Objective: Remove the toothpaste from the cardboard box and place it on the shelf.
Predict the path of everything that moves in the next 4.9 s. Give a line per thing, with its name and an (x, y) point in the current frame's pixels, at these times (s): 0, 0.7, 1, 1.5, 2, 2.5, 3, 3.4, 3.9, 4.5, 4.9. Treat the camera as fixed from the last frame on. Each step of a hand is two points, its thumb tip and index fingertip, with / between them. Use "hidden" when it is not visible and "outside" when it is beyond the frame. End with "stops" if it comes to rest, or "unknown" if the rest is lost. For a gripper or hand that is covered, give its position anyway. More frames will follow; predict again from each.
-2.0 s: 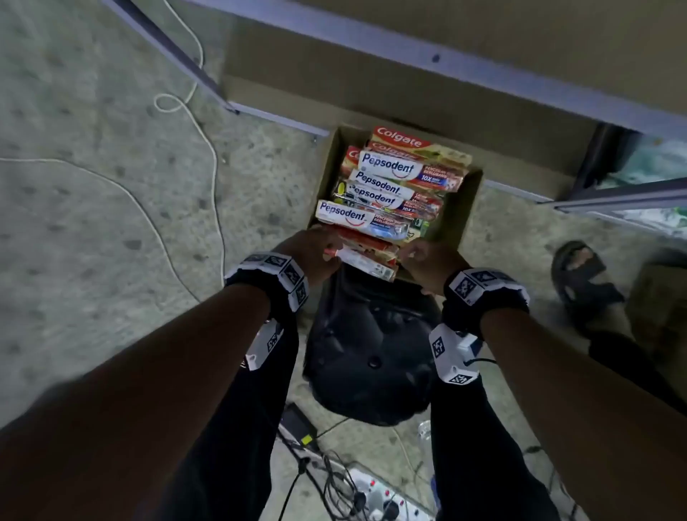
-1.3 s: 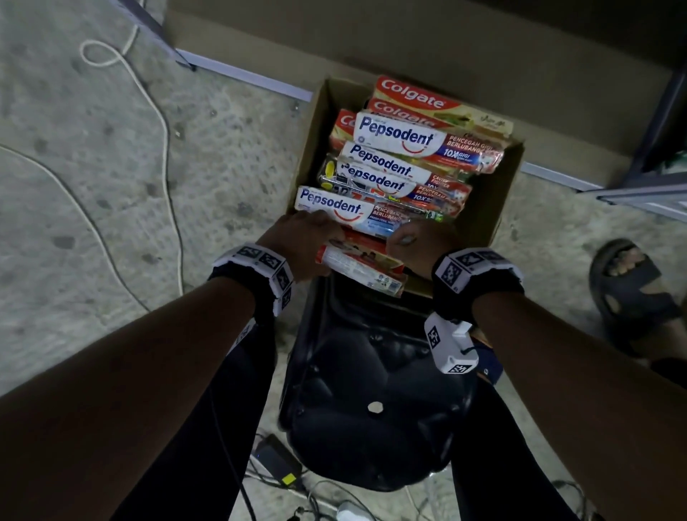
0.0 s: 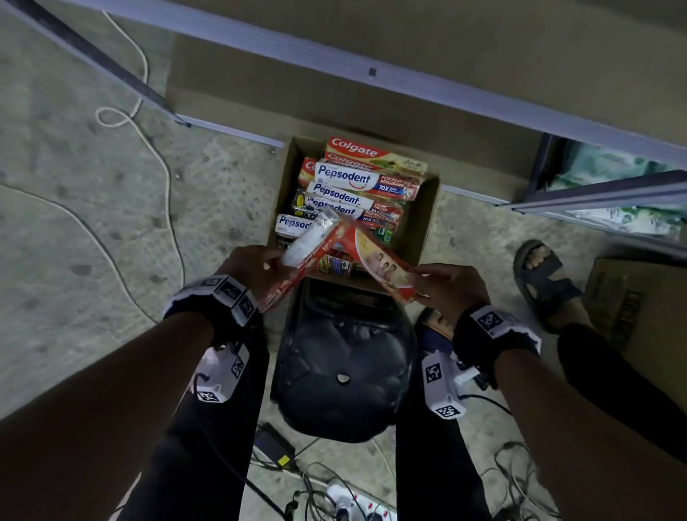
red and white Pepsodent toothpaste pack: (302, 258) (329, 239) (331, 240) (331, 242) (332, 246) (326, 239) (349, 307) hidden hidden hidden hidden
red and yellow Colgate toothpaste pack: (378, 261) (372, 247) (375, 249) (375, 248) (383, 251) (422, 260) (640, 375) hidden hidden hidden hidden
left hand: (296, 270)/(291, 259) (334, 249)/(320, 252) (335, 258)/(322, 246) (336, 253)/(326, 234) (336, 256)/(329, 235) (333, 263)/(321, 223) (386, 431)/(345, 242) unknown
right hand: (406, 276)/(409, 274) (381, 289)/(379, 287) (378, 283)/(380, 284) (354, 255)/(384, 233) (364, 258)/(386, 242) (387, 273)/(417, 249) (538, 423)/(590, 327) unknown

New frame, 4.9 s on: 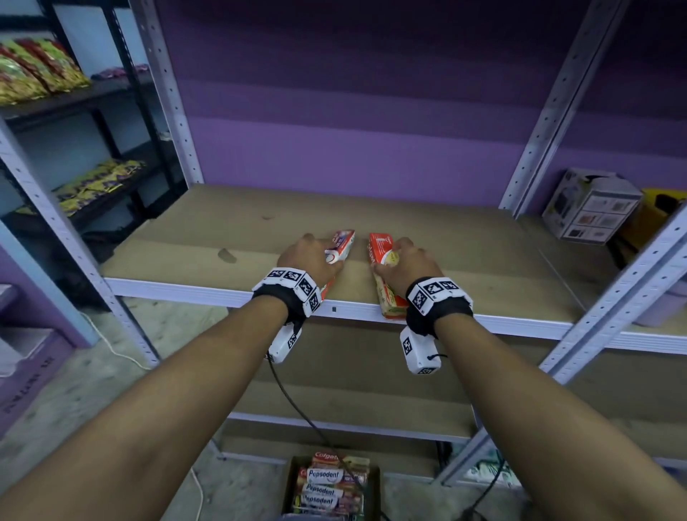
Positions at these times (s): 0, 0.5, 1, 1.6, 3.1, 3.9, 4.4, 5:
red and yellow Colgate toothpaste pack: (385, 273) (387, 272) (384, 265) (380, 252) hidden hidden hidden hidden
left hand: (343, 259)/(336, 246) (329, 297)/(331, 273) (325, 285)/(332, 268) (339, 278)/(338, 268) (319, 513)/(319, 516) outside/(323, 510) outside/(324, 511) outside/(312, 508)
right hand: (374, 264)/(394, 249) (382, 308)/(382, 285) (383, 298)/(380, 278) (386, 287)/(380, 267) outside outside/(351, 516) outside outside

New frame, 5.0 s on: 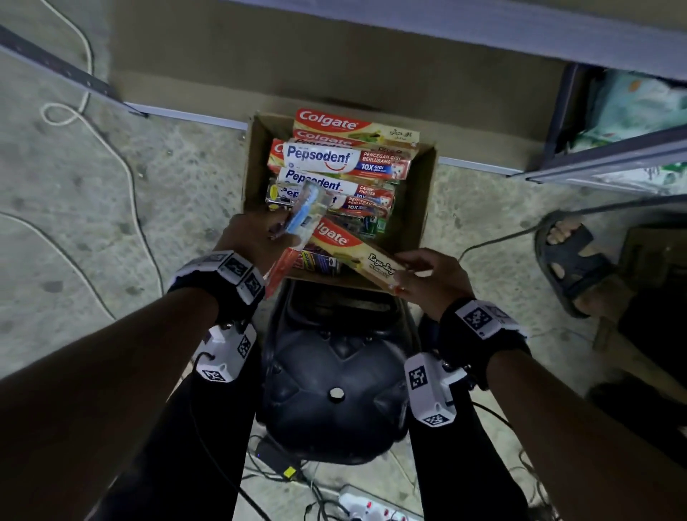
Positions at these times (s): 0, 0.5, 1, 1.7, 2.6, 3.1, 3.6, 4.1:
blue and white Pepsodent toothpaste pack: (296, 236) (304, 240) (315, 235) (327, 237) (310, 263) (276, 359) hidden hidden
Colgate Kayu Sugi toothpaste pack: (357, 255) (379, 221) (363, 236) (362, 236) (392, 265) (460, 353) hidden hidden
left hand: (299, 237)/(295, 214) (309, 228)/(302, 219) (320, 226)/(312, 212) (327, 253)/(321, 234) (305, 287)/(300, 253) (262, 423)/(250, 307) unknown
right hand: (394, 276)/(393, 262) (392, 282)/(402, 270) (373, 286)/(378, 284) (344, 246)/(370, 224) (372, 284)/(388, 258) (433, 433)/(453, 349) unknown

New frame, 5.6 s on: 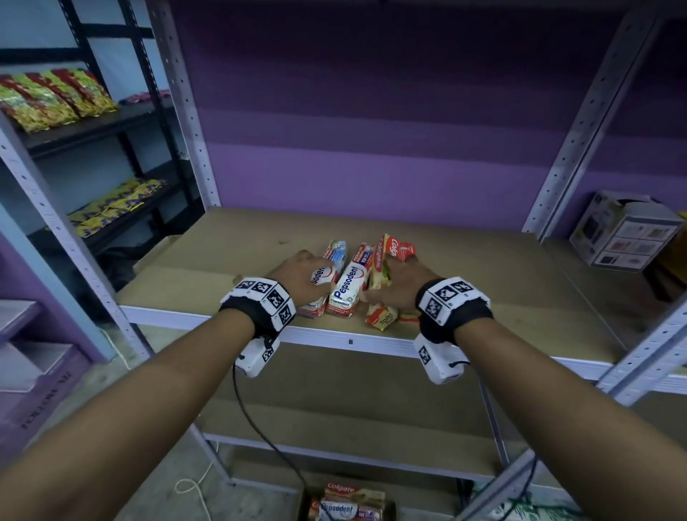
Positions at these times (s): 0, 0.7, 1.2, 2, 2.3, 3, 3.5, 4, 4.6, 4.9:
left hand: (331, 282)/(332, 261) (340, 300)/(347, 285) (343, 299)/(346, 281) (348, 389)/(346, 382) (336, 467)/(337, 471) outside outside outside outside outside
right hand: (357, 294)/(380, 265) (357, 314)/(373, 284) (358, 305)/(370, 280) (389, 394)/(386, 393) (392, 477)/(389, 484) outside outside outside outside outside

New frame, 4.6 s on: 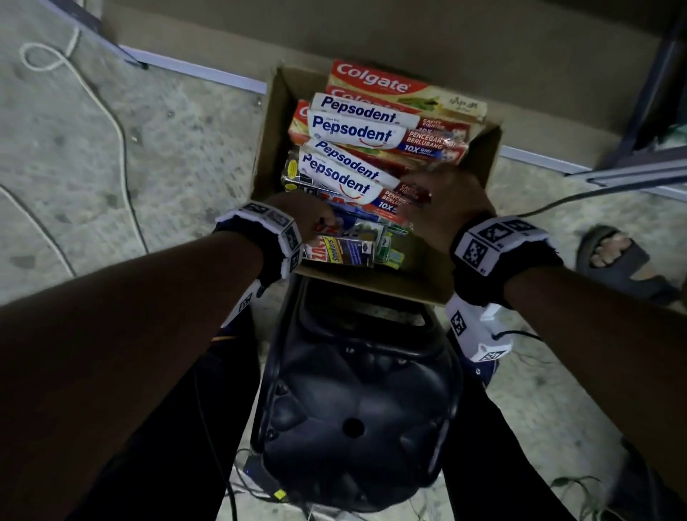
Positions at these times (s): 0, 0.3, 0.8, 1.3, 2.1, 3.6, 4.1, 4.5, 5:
Zact Smokers toothpaste pack: (331, 250) (329, 241) (329, 223) (338, 226) (337, 228) hidden hidden hidden hidden
white and red Pepsodent twin pack: (363, 182) (390, 209) (410, 241) (392, 237) (395, 238) hidden hidden hidden hidden
left hand: (313, 237)/(330, 218) (318, 232)/(309, 227) (335, 222)/(316, 211) (335, 225)/(331, 218) (340, 249)/(332, 226) unknown
right hand: (396, 204)/(402, 176) (414, 230)/(419, 231) (405, 275)/(410, 280) (396, 265)/(398, 262) (374, 239)/(404, 223) unknown

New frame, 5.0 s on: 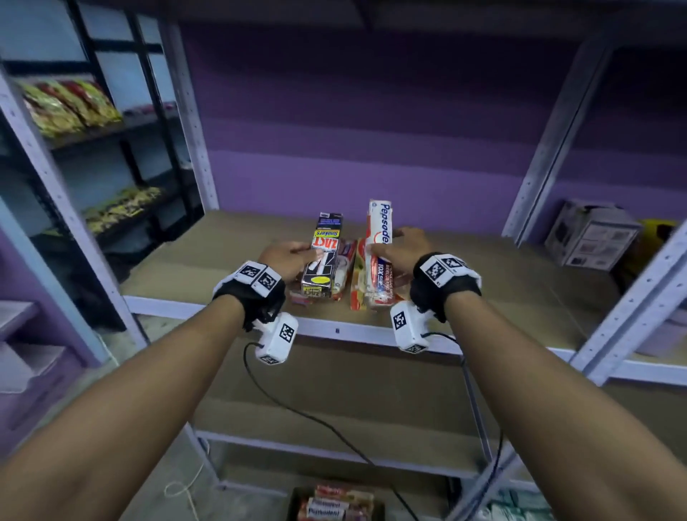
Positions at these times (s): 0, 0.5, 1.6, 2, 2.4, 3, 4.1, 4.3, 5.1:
white and red Pepsodent twin pack: (379, 251) (347, 255) (340, 264) (340, 264) (340, 264) hidden hidden hidden hidden
white and red Pepsodent twin pack: (335, 509) (335, 509) (335, 509) (335, 509) (335, 509) (335, 509) (333, 510) (333, 513) outside
left hand: (322, 251)/(320, 249) (310, 245)/(307, 251) (329, 305)/(323, 293) (332, 372)/(329, 364) (324, 473)/(320, 479) outside outside outside outside
right hand: (366, 248)/(377, 246) (333, 241)/(348, 248) (373, 309)/(362, 309) (368, 381)/(365, 382) (372, 501)/(371, 505) outside outside/(350, 500) outside/(350, 507) outside

